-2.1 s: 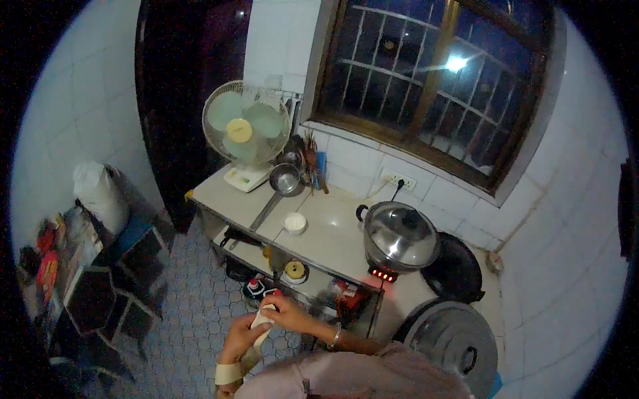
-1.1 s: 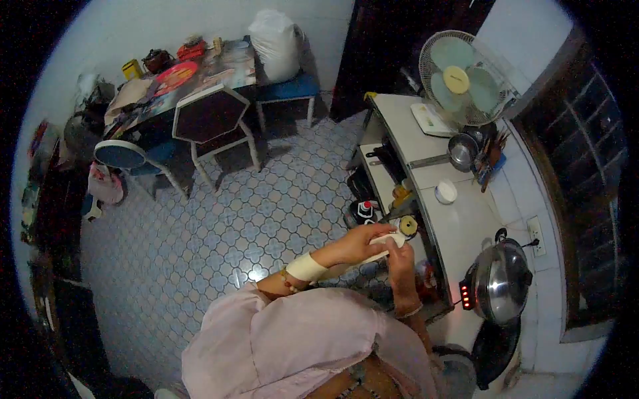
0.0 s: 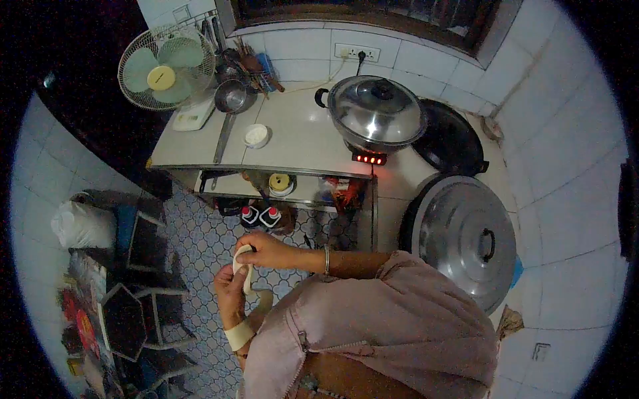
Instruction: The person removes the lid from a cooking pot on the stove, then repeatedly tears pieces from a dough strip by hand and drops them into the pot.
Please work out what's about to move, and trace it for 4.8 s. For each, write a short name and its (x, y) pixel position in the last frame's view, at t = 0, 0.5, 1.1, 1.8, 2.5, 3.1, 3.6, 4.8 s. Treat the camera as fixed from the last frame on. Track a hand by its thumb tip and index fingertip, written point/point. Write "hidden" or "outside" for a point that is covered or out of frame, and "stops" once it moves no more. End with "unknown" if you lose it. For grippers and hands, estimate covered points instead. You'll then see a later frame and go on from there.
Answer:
steel pot lid with black knob: (376, 109) (376, 109) (376, 109) (375, 110) (375, 108) (375, 106) (424, 71) (450, 132)
long dough strip: (260, 297) (256, 277) (264, 191) (257, 182) (255, 199) (254, 201) (252, 197) (307, 163)
left hand: (242, 268)/(244, 267) (247, 247)/(249, 247) (239, 171)/(239, 176) (228, 162)/(229, 166) (225, 179)/(226, 181) (224, 179)/(225, 183) (229, 172)/(229, 174) (273, 136)/(274, 141)
right hand: (240, 260)/(238, 257) (242, 238)/(241, 233) (300, 135)/(296, 133) (381, 84)/(386, 77) (381, 86)/(385, 76) (381, 87)/(382, 76) (437, 55)/(444, 48) (456, 120)/(463, 116)

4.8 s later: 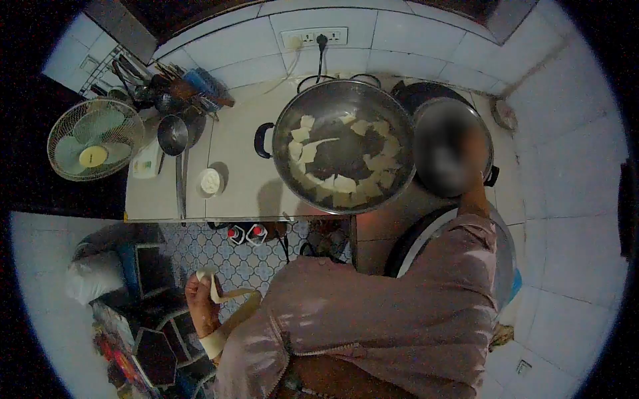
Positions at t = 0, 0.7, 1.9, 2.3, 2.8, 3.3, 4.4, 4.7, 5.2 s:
long dough strip: (250, 296) (236, 298) (245, 310) (238, 304) (234, 297) (231, 289) (231, 296) (229, 287) (224, 293)
left hand: (204, 277)/(208, 279) (204, 270)/(207, 268) (259, 293)/(259, 289) (253, 279)/(255, 279) (240, 262)/(247, 258) (228, 254)/(235, 236) (238, 263)/(240, 265) (230, 253)/(235, 258) (219, 257)/(228, 254)
right hand: (461, 134)/(471, 127) (481, 123)/(484, 117) (269, 281)/(265, 270) (344, 187)/(338, 172) (281, 218)/(282, 198) (239, 256)/(238, 245) (322, 184)/(317, 173) (333, 155)/(338, 145) (230, 260)/(235, 254)

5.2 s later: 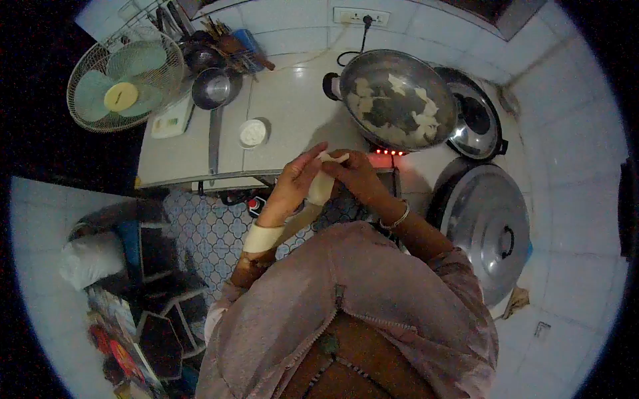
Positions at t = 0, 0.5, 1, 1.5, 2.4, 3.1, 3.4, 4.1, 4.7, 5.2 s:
long dough strip: (310, 209) (313, 217) (307, 216) (315, 215) (305, 201) (301, 207) (307, 223) (316, 225) (310, 222) (298, 219)
left hand: (320, 159)/(328, 158) (331, 188)/(320, 189) (327, 182)/(327, 183) (317, 165)/(326, 166) (307, 203)/(302, 203) (317, 184)/(319, 186) (314, 177)/(315, 160) (324, 189)/(324, 193) (316, 173)/(322, 177) (319, 182)/(322, 179)
right hand: (325, 167)/(324, 167) (336, 179)/(337, 168) (406, 106)/(404, 94) (330, 173)/(325, 166) (351, 138)/(339, 141) (329, 160)/(319, 164) (328, 160)/(316, 176) (374, 142)/(374, 138) (356, 149)/(354, 140) (318, 175)/(319, 175)

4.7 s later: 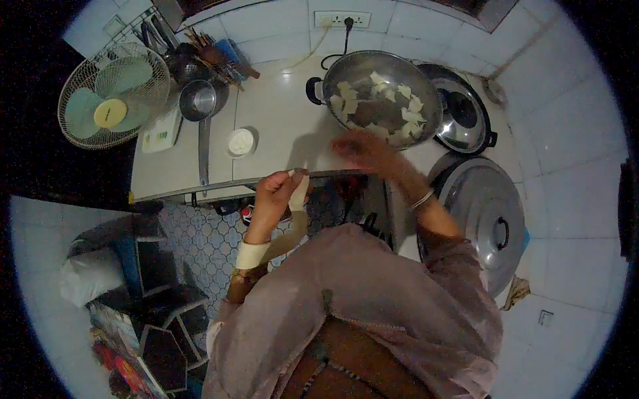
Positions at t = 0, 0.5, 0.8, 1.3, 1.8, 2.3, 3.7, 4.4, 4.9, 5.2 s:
long dough strip: (298, 227) (286, 225) (295, 231) (287, 227) (291, 221) (284, 232) (287, 231) (287, 230) (293, 222) (284, 227)
left hand: (300, 179)/(306, 182) (304, 187)/(307, 183) (308, 198)/(306, 201) (304, 190)/(305, 195) (294, 178)/(301, 178) (304, 196)/(305, 193) (303, 194)/(304, 193) (303, 197)/(304, 196) (292, 176)/(297, 172) (300, 190)/(301, 188)
right hand: (339, 152)/(336, 143) (303, 180)/(304, 180) (312, 176)/(314, 169) (389, 100)/(389, 96) (297, 197)/(293, 179) (304, 187)/(301, 182) (304, 183)/(303, 177) (392, 110)/(387, 101) (297, 186)/(297, 177) (302, 183)/(303, 179)

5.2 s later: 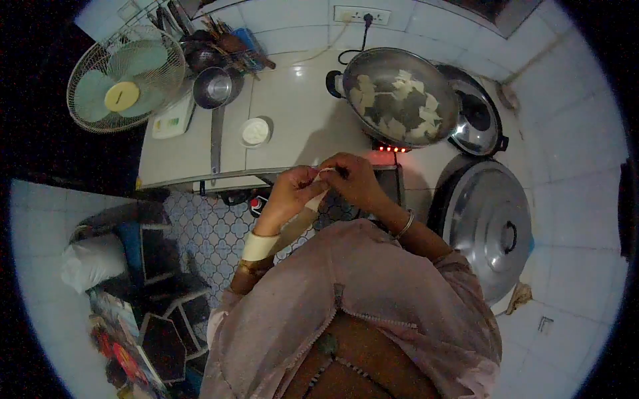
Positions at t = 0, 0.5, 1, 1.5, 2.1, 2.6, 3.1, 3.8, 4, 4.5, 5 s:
long dough strip: (304, 217) (304, 214) (300, 216) (297, 208) (304, 227) (302, 224) (317, 201) (332, 193) (324, 196) (281, 234) (291, 226)
left hand: (323, 181)/(323, 178) (323, 179)/(324, 177) (312, 164)/(316, 156) (305, 197)/(304, 196) (296, 194)/(294, 187) (293, 176)/(293, 178) (320, 207)/(320, 202) (227, 262)/(222, 260) (233, 252)/(232, 243) (299, 192)/(302, 178) (309, 194)/(311, 192)
right hand: (325, 174)/(326, 169) (412, 110)/(408, 99) (314, 174)/(321, 170) (328, 148)/(324, 152) (310, 152)/(309, 154) (308, 159)/(301, 155) (318, 147)/(322, 139) (462, 106)/(466, 99) (433, 104)/(435, 98) (293, 182)/(290, 173) (305, 183)/(296, 177)

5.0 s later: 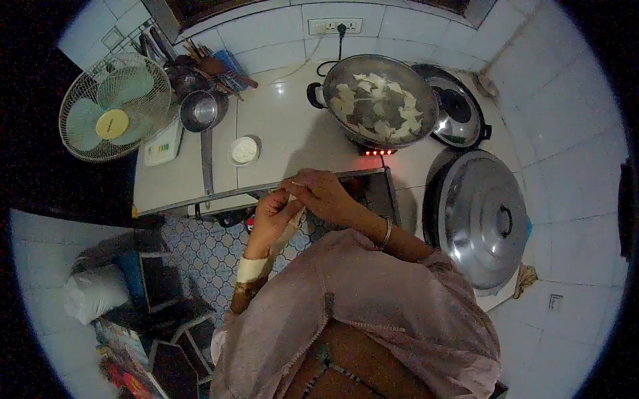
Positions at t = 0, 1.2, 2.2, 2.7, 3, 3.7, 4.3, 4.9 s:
long dough strip: (287, 233) (312, 226) (302, 225) (311, 230) (305, 226) (302, 230) (303, 220) (305, 226)
left hand: (301, 201)/(302, 199) (326, 187)/(327, 191) (318, 183)/(319, 180) (328, 194)/(327, 198) (315, 180)/(322, 182) (326, 195)/(323, 195) (313, 181)/(320, 176) (310, 178)/(318, 171)
right hand: (296, 190)/(286, 186) (370, 136)/(367, 124) (323, 182)/(326, 177) (381, 124)/(379, 116) (375, 118)/(375, 111) (327, 188)/(322, 178) (359, 144)/(356, 134) (318, 192)/(319, 185)

